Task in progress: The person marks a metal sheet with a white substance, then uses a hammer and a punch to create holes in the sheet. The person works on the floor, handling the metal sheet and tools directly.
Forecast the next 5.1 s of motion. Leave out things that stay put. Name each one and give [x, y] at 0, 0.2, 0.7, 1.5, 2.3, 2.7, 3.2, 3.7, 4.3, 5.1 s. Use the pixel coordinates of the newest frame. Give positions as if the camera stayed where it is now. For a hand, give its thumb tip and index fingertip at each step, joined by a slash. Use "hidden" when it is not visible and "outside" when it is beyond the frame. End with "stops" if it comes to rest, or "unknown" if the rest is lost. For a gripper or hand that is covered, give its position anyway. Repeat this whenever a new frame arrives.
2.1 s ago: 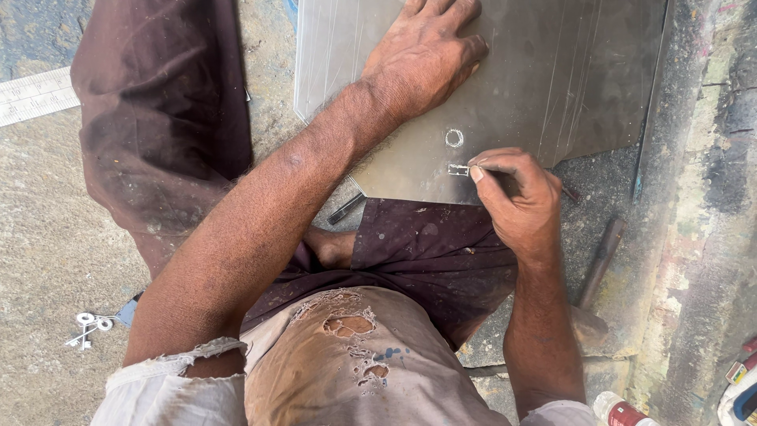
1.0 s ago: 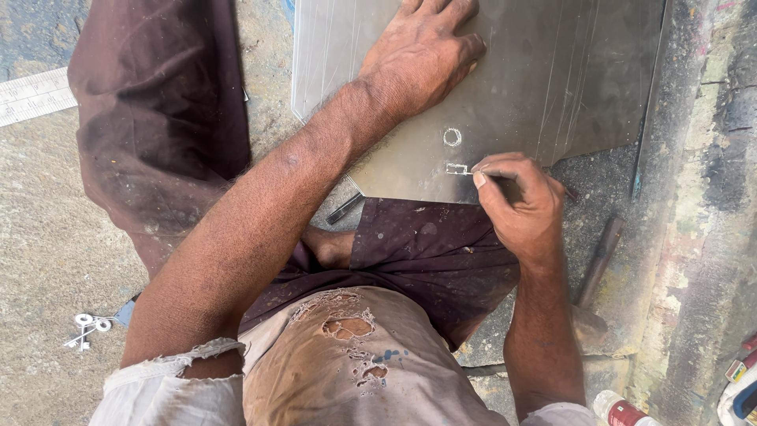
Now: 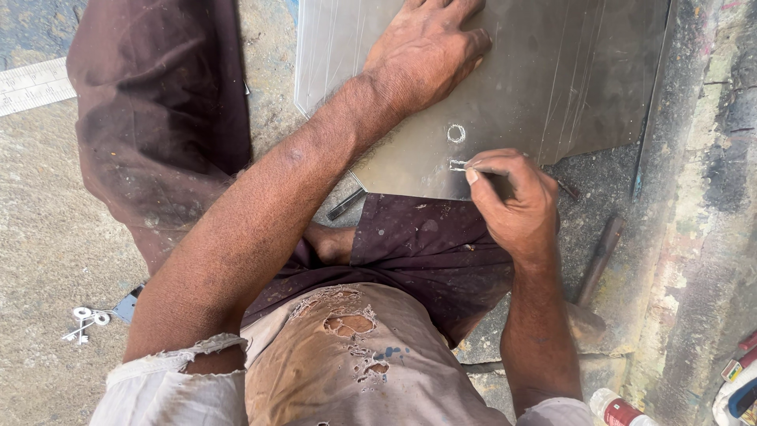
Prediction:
metal template sheet with cut-out holes: [473, 57] [472, 55] [473, 57] [463, 48] [464, 21] [464, 21] [464, 21] [446, 26] [441, 22] outside
thin marking stick: [464, 166] [459, 164] [459, 166] [484, 138] [356, 200] hidden hidden hidden hidden hidden
left hand: [480, 61]/[483, 44] [481, 61]/[483, 45] [480, 61]/[482, 45] [471, 63]/[477, 43] [437, 28]/outside [256, 141]/[245, 110] [288, 96]/[273, 62] [298, 69]/[282, 47] [303, 76]/[278, 49] outside
right hand: [470, 170]/[478, 166] [466, 170]/[473, 167] [466, 168]/[474, 165] [506, 147]/[506, 135] [364, 203]/[367, 196] [333, 148]/[337, 138] [404, 240]/[407, 228] [561, 132]/[563, 115] [548, 130]/[549, 115] [733, 114]/[684, 114]

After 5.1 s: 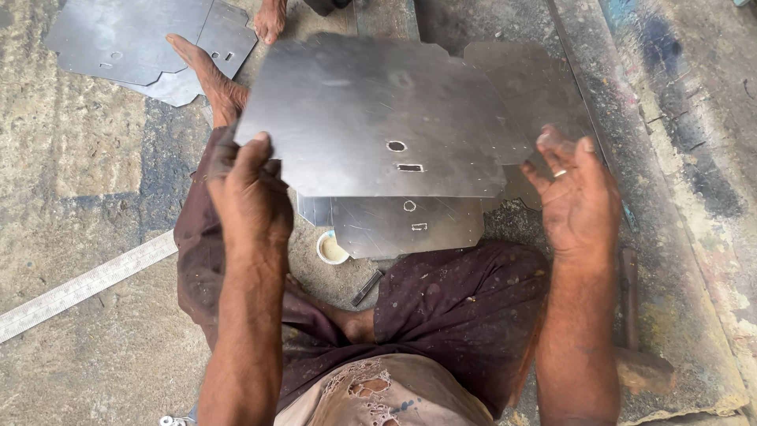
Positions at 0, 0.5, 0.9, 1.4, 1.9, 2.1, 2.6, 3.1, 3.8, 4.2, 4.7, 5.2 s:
metal template sheet with cut-out holes: [378, 118] [80, 234] [100, 350] stops
metal sheet with white markings: [396, 219] [396, 219] [396, 219] [380, 138] [370, 140] [375, 144] [385, 153] [390, 157] [393, 160] [392, 137] stops
left hand: [267, 135]/[247, 113] [44, 361]/[9, 338] [46, 371]/[29, 358] [93, 362]/[88, 356] [352, 274]/[345, 259] [343, 271]/[337, 261] [325, 275]/[321, 269] [321, 285]/[318, 276] [321, 307]/[321, 305] [256, 304]/[268, 316] [409, 321]/[406, 298] [384, 368]/[383, 333]
right hand: [585, 144]/[558, 153] [576, 242]/[568, 235] [512, 248]/[496, 245] [489, 245]/[491, 247] [493, 247]/[492, 247] [491, 249]/[488, 247] [482, 260]/[480, 257] [484, 284]/[475, 271] [498, 294]/[486, 276] [498, 288]/[485, 268] [529, 226]/[511, 238] [538, 246]/[518, 249]

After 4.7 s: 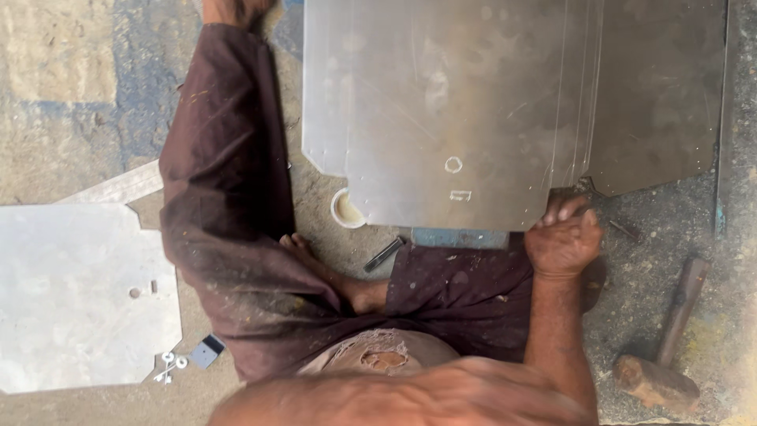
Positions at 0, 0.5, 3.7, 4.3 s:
red-handled ball-peen hammer: [548, 358] [548, 358] [548, 358] [558, 339]
left hand: [438, 374]/[438, 341] outside/[405, 407] [312, 110]/[256, 78] [255, 131]/[191, 99]
right hand: [593, 213]/[565, 221] [600, 244]/[572, 242] [628, 357]/[635, 350] [549, 326]/[559, 311]

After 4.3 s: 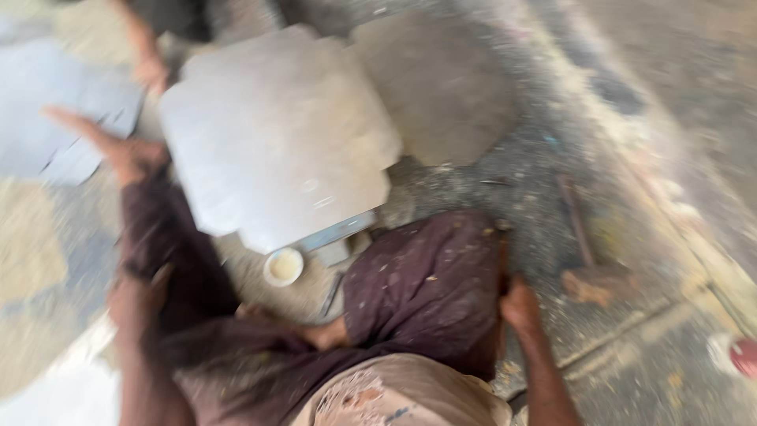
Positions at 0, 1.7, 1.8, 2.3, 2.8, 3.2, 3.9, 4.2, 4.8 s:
steel punch: [331, 295] [225, 221] [238, 191] [298, 167] [308, 174] [313, 178] [318, 181] [318, 181] [314, 177]
red-handled ball-peen hammer: [504, 296] [634, 196] [628, 214] [517, 242] [475, 239] [475, 240] [414, 202] [381, 195] [508, 107]
left hand: [179, 253]/[121, 254] [236, 224]/[235, 206] [248, 193]/[250, 178] [313, 177]/[309, 174] [321, 182]/[316, 181] [324, 190]/[317, 185] stops
right hand: [504, 294]/[507, 278] [603, 192]/[607, 198] [581, 204]/[595, 205] [494, 279]/[499, 272] [475, 285]/[483, 284] [475, 287]/[483, 287] [461, 266]/[461, 217] [443, 247]/[436, 195] [528, 211]/[520, 181]

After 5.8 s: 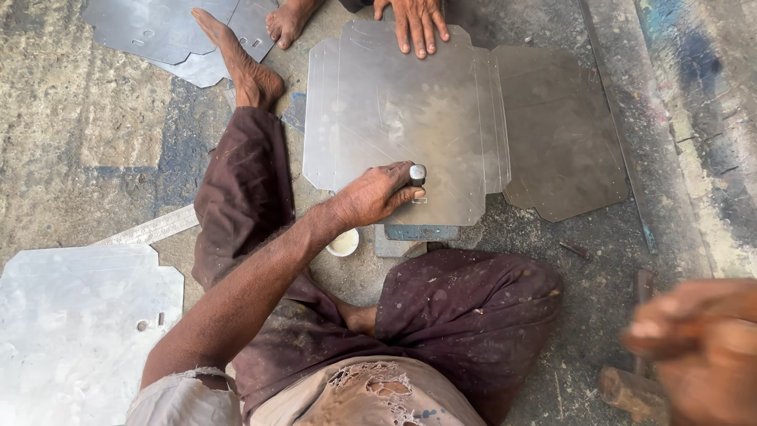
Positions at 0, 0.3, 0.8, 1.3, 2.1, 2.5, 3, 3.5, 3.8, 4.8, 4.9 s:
red-handled ball-peen hammer: [704, 331] [538, 206] [509, 215] [738, 348] [607, 246] [561, 210] [517, 219] [566, 228] [562, 204] [534, 251] [536, 248]
left hand: [422, 194]/[414, 181] [420, 195]/[410, 183] [423, 190]/[417, 176] [426, 195]/[414, 184] [431, 195]/[419, 183] [433, 191]/[423, 181] [438, 193]/[425, 178] [423, 193]/[413, 180] [424, 194]/[413, 183] [417, 194]/[410, 186] [417, 195]/[409, 185]
right hand: [652, 301]/[635, 291] [571, 289]/[582, 228] [543, 293]/[553, 236] [677, 325]/[718, 260] [633, 290]/[672, 227] [576, 294]/[596, 232] [546, 297]/[557, 243] [584, 319]/[606, 262] [564, 287]/[570, 253] [541, 320]/[558, 274] [545, 320]/[562, 269]

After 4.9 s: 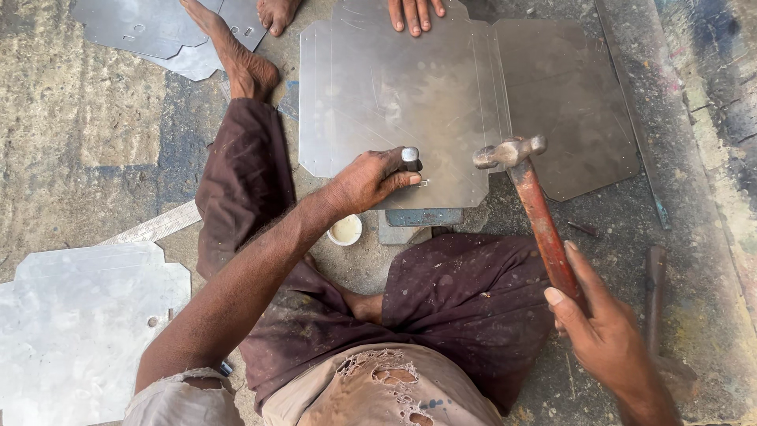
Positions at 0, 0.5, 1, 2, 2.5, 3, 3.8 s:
steel punch: [410, 161] [415, 169] [416, 167] [420, 163] [419, 163] [425, 164] [435, 165]
red-handled ball-peen hammer: [543, 227] [482, 207] [463, 213] [543, 190] [584, 178] [481, 213] [743, 337]
left hand: [418, 178]/[410, 169] [421, 181]/[414, 166] [413, 175]/[413, 157] [424, 182]/[414, 170] [425, 181]/[416, 171] [427, 180]/[424, 163] [435, 183]/[422, 170]
right hand: [554, 300]/[570, 247] [543, 277]/[548, 225] [526, 270]/[523, 222] [694, 299]/[738, 230] [603, 278]/[625, 220] [541, 282]/[536, 229] [705, 309]/[745, 241]

